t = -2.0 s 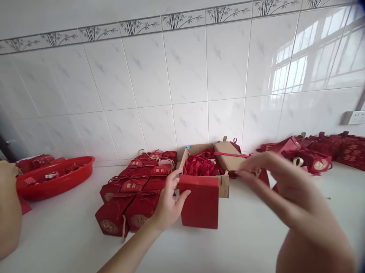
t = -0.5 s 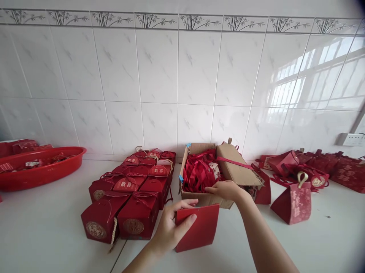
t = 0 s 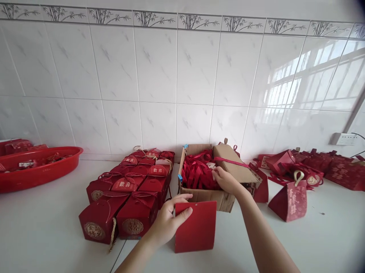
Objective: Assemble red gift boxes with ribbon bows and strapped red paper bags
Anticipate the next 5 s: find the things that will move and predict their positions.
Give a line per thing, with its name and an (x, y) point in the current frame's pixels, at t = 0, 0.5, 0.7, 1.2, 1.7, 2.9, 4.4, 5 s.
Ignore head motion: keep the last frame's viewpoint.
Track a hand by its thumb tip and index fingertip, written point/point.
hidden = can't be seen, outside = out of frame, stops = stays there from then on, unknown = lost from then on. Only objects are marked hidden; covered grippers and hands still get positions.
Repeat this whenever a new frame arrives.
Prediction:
red paper gift box: (196, 227) (195, 227) (195, 227) (195, 227) (195, 227) (197, 231) (199, 233) (200, 233)
white printed wedding card: (212, 166) (212, 166) (213, 167) (214, 153) (223, 144) (223, 215) (203, 219) (206, 219)
long red ribbon strip: hidden hidden hidden hidden (225, 172) (206, 244) (239, 249) (239, 249)
left hand: (193, 208)/(195, 211) (193, 208)/(193, 213) (193, 208)/(193, 213) (192, 208)/(193, 211) (192, 207)/(194, 207) (193, 213)/(189, 208) (188, 203)/(184, 192) (189, 203)/(185, 200)
right hand: (211, 174)/(211, 176) (210, 183)/(211, 180) (210, 180)/(211, 176) (214, 171)/(211, 161) (232, 154)/(223, 153) (224, 223)/(232, 233) (214, 204)/(203, 200) (206, 200)/(199, 199)

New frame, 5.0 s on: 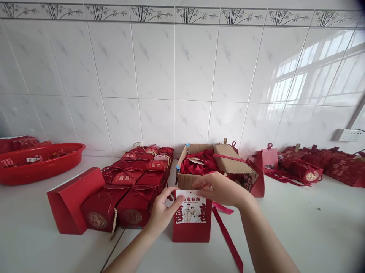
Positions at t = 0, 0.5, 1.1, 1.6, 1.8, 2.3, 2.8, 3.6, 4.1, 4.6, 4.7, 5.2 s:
red paper gift box: (192, 224) (193, 224) (196, 224) (197, 224) (196, 225) (196, 225) (196, 225) (196, 221) (209, 228) (212, 234) (213, 234) (215, 237)
white printed wedding card: (191, 207) (192, 208) (196, 209) (198, 208) (198, 209) (198, 209) (197, 208) (196, 208) (201, 226) (204, 231) (204, 231) (205, 234)
left hand: (183, 195)/(180, 193) (185, 198)/(184, 195) (188, 208)/(184, 187) (189, 209)/(186, 191) (189, 209)/(187, 191) (188, 206)/(190, 200) (189, 207)/(190, 199) (193, 194)/(193, 202) (184, 226)/(186, 234) (183, 242)/(189, 247) (184, 242)/(189, 247) (185, 245)/(190, 248)
right hand: (199, 193)/(193, 192) (194, 191)/(192, 198) (200, 194)/(195, 198) (202, 195)/(197, 198) (203, 194)/(197, 199) (203, 197)/(196, 201) (202, 197)/(198, 202) (202, 199)/(201, 202) (209, 180)/(201, 175) (193, 192)/(201, 193) (192, 193)/(202, 193) (193, 185)/(200, 161)

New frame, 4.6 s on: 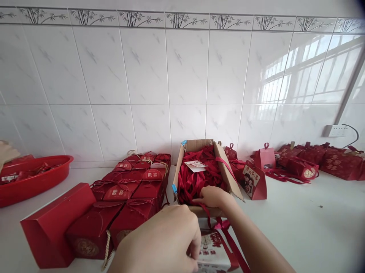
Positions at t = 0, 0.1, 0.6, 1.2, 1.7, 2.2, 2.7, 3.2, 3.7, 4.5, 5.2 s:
red paper gift box: (222, 254) (224, 255) (226, 259) (225, 262) (225, 261) (227, 258) (228, 255) (229, 256) (228, 256) (222, 250) (205, 239)
white printed wedding card: (212, 252) (213, 252) (215, 257) (218, 258) (218, 258) (219, 257) (220, 255) (219, 256) (219, 257) (216, 251) (206, 229)
bunch of red ribbon bows: (201, 177) (201, 177) (201, 177) (201, 177) (201, 183) (201, 174) (214, 174) (229, 180) (230, 187) stops
left hand: (189, 269)/outside (191, 269)/outside outside outside (189, 270)/outside (193, 270)/outside (193, 271)/outside (192, 272)/outside (191, 270)/outside (193, 259)/(203, 271) (197, 215)/(201, 223)
right hand: (194, 201)/(203, 202) (194, 203)/(204, 201) (194, 193)/(200, 167) (189, 200)/(199, 200) (197, 193)/(199, 192) (207, 164)/(211, 174) (223, 160)/(215, 162) (236, 168)/(238, 162) (211, 167)/(203, 165) (207, 175)/(203, 175) (231, 158)/(227, 148)

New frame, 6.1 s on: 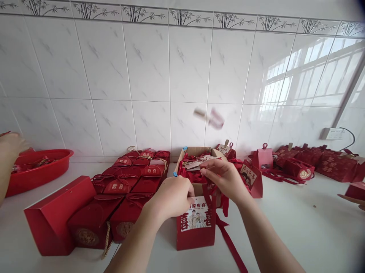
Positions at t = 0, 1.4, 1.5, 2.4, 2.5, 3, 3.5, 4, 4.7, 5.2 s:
small dark red strap: hidden (181, 178) (181, 179) (185, 186) (188, 188) (194, 199) (197, 202) (200, 202) (215, 247) (230, 191)
left hand: (192, 199)/(193, 207) (178, 185)/(176, 190) (176, 181)/(175, 187) (191, 185)/(193, 192) (192, 190)/(195, 196) (194, 203)/(199, 208) (196, 205)/(201, 209) (196, 202)/(202, 210) (215, 265)/outside (172, 149)/(171, 149)
right hand: (201, 171)/(198, 169) (185, 185)/(177, 185) (184, 185)/(177, 186) (198, 188)/(189, 193) (201, 195)/(192, 199) (205, 205)/(199, 211) (204, 209)/(197, 211) (210, 208)/(205, 213) outside (222, 156)/(223, 158)

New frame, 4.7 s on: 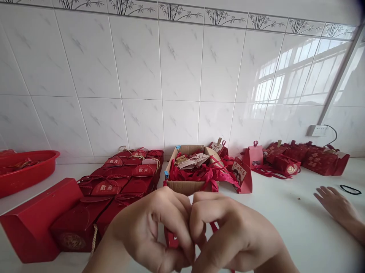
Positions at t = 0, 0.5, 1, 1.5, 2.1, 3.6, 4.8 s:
red paper gift box: (178, 239) (178, 239) (187, 227) (187, 228) (187, 229) (185, 229) (169, 255)
white printed wedding card: (186, 218) (186, 218) (188, 215) (188, 217) (188, 218) (187, 217) (182, 246)
small dark red strap: (194, 246) (213, 190) (224, 159) (185, 182) (184, 199) (183, 198) hidden
left hand: (194, 264)/outside (161, 149)/(161, 148) (189, 200)/(185, 197) (181, 206)/(181, 210) (182, 205)/(181, 209) (182, 203)/(181, 207) (200, 200)/(205, 195)
right hand: outside (212, 155)/(214, 156) (227, 160)/(227, 157) (189, 183)/(183, 183) (190, 204)/(184, 206) (189, 200)/(185, 197) (187, 227)/(186, 229)

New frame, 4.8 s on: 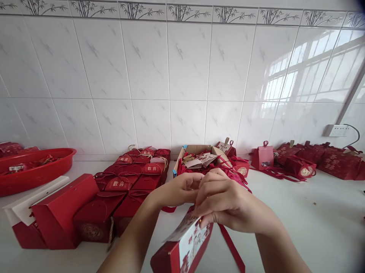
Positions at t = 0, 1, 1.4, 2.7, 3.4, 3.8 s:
red paper gift box: (181, 249) (178, 223) (171, 232) (186, 211) (199, 180) (196, 189)
white printed wedding card: (193, 241) (194, 213) (198, 209) (198, 208) (202, 175) (204, 181)
small dark red strap: hidden (206, 183) (214, 190) (208, 186) hidden hidden
left hand: (210, 198)/(214, 193) (199, 184)/(206, 181) (199, 196)/(208, 196) unknown
right hand: (199, 223)/(197, 225) (211, 197)/(203, 197) (217, 201)/(205, 202) (214, 197)/(209, 193) (218, 191)/(221, 179) (224, 199)/(217, 200)

